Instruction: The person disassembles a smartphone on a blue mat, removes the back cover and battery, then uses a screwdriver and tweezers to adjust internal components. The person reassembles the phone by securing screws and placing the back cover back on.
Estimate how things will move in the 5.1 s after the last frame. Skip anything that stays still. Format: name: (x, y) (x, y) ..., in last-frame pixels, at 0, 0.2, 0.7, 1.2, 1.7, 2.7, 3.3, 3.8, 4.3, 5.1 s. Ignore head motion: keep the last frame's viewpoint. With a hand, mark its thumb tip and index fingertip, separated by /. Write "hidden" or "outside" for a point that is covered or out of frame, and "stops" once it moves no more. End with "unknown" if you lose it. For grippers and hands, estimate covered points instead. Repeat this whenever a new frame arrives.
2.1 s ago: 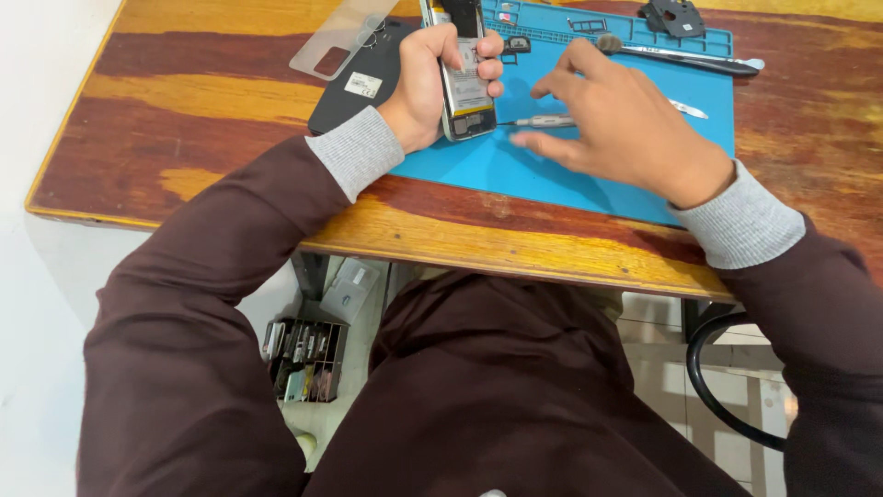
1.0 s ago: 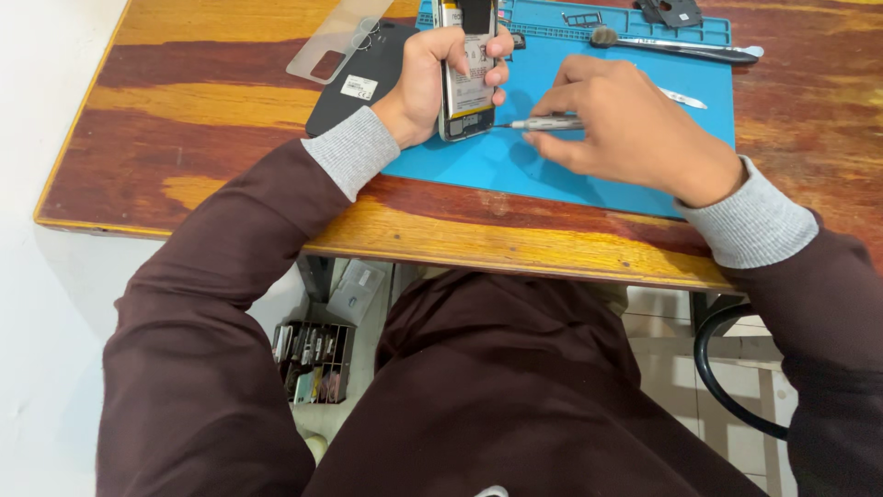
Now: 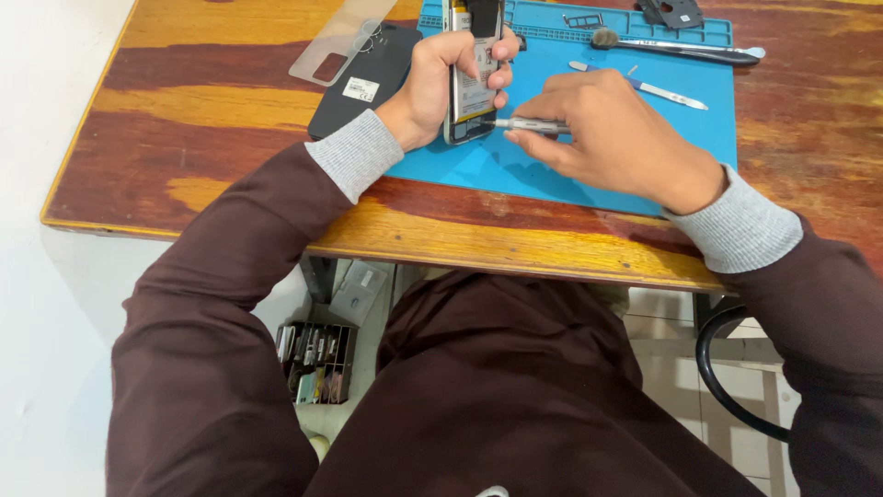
opened smartphone with exposed battery: (473, 65) (472, 64) (474, 63) (474, 63) (476, 64) (478, 60) (479, 57) (479, 58) (479, 58) (555, 82)
silver precision screwdriver: (545, 127) (545, 126) (546, 127) (544, 125) (546, 126) (537, 127) (537, 124) (540, 123) (541, 135) (659, 77)
left hand: (476, 64)/(494, 54) (476, 63)/(492, 54) (474, 83)/(504, 53) (480, 73)/(496, 49) (479, 87)/(499, 39) (467, 82)/(500, 52) (472, 79)/(505, 54) (471, 80)/(503, 53) (470, 81)/(505, 49) (562, 69)/(610, 68)
right hand: (512, 142)/(521, 126) (511, 142)/(521, 127) (513, 141)/(524, 126) (511, 140)/(524, 125) (512, 141)/(527, 123) (504, 146)/(504, 79) (497, 140)/(506, 63) (508, 154)/(509, 81) (510, 147)/(517, 121) (630, 86)/(650, 63)

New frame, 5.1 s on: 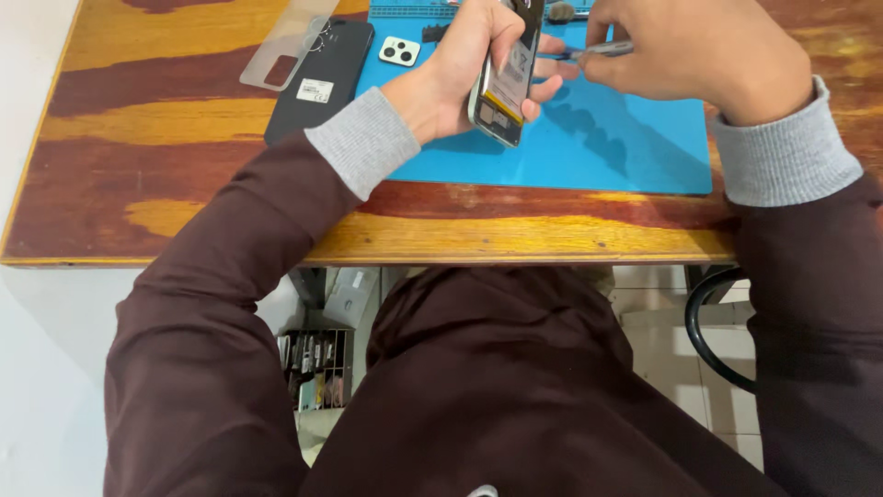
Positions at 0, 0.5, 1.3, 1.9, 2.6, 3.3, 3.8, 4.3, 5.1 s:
opened smartphone with exposed battery: (510, 64) (470, 31) (444, 29) (445, 28) (445, 29) (447, 32) (452, 32) (453, 33) (456, 39)
silver precision screwdriver: (617, 48) (620, 25) (522, 98) (520, 98) (506, 98) (477, 96) (476, 91) (507, 93) (503, 95)
left hand: (514, 49)/(567, 44) (474, 7)/(511, 3) (440, 30)/(456, 23) (440, 25)/(455, 16) (444, 21)/(455, 18) (452, 18)/(465, 16) (455, 12)/(477, 23) (457, 18)/(468, 26) (459, 22)/(473, 28)
right hand: (588, 61)/(606, 34) (604, 34)/(624, 13) (487, 111)/(491, 98) (481, 96)/(503, 111) (472, 119)/(483, 77) (478, 111)/(488, 78) (480, 118)/(481, 47) (482, 117)/(475, 23) (494, 106)/(497, 19)

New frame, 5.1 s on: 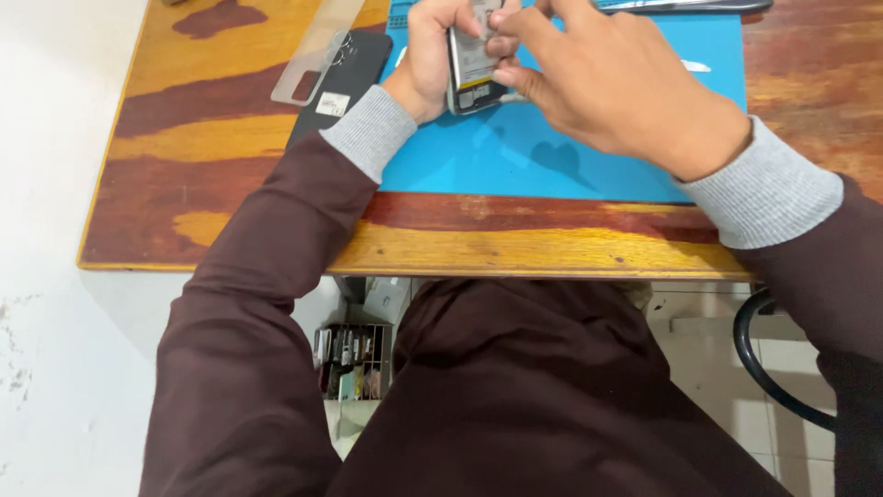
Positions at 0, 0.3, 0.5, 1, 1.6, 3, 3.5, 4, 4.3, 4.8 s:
opened smartphone with exposed battery: (472, 40) (478, 38) (474, 37) (469, 32) (468, 39) (484, 44) (513, 39) (489, 32) (467, 34) (468, 34)
silver precision screwdriver: (515, 97) (545, 93) (549, 91) (509, 98) (562, 72) hidden (603, 18) (560, 58) (533, 84) (529, 94)
left hand: (474, 23)/(489, 28) (473, 23)/(486, 24) (472, 18)/(480, 19) (463, 15)/(476, 12) (466, 11)/(468, 20) outside/(506, 12) outside outside/(510, 2) outside/(469, 13) (467, 46)/(492, 17)
right hand: (507, 108)/(506, 19) (522, 139)/(509, 43) (537, 113)/(527, 69) (500, 111)/(485, 92) (519, 93)/(550, 89) unknown

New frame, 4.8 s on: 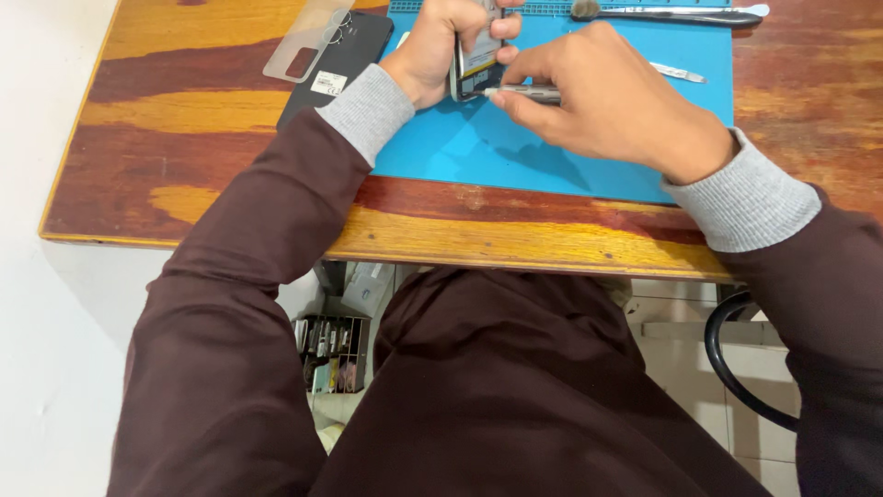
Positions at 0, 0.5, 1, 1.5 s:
left hand: (477, 42)/(503, 15) (467, 24)/(479, 5) (475, 31)/(487, 12) (484, 33)/(504, 37)
right hand: (497, 100)/(512, 90) (497, 103)/(518, 112) (501, 107)/(515, 90) (505, 122)/(515, 54)

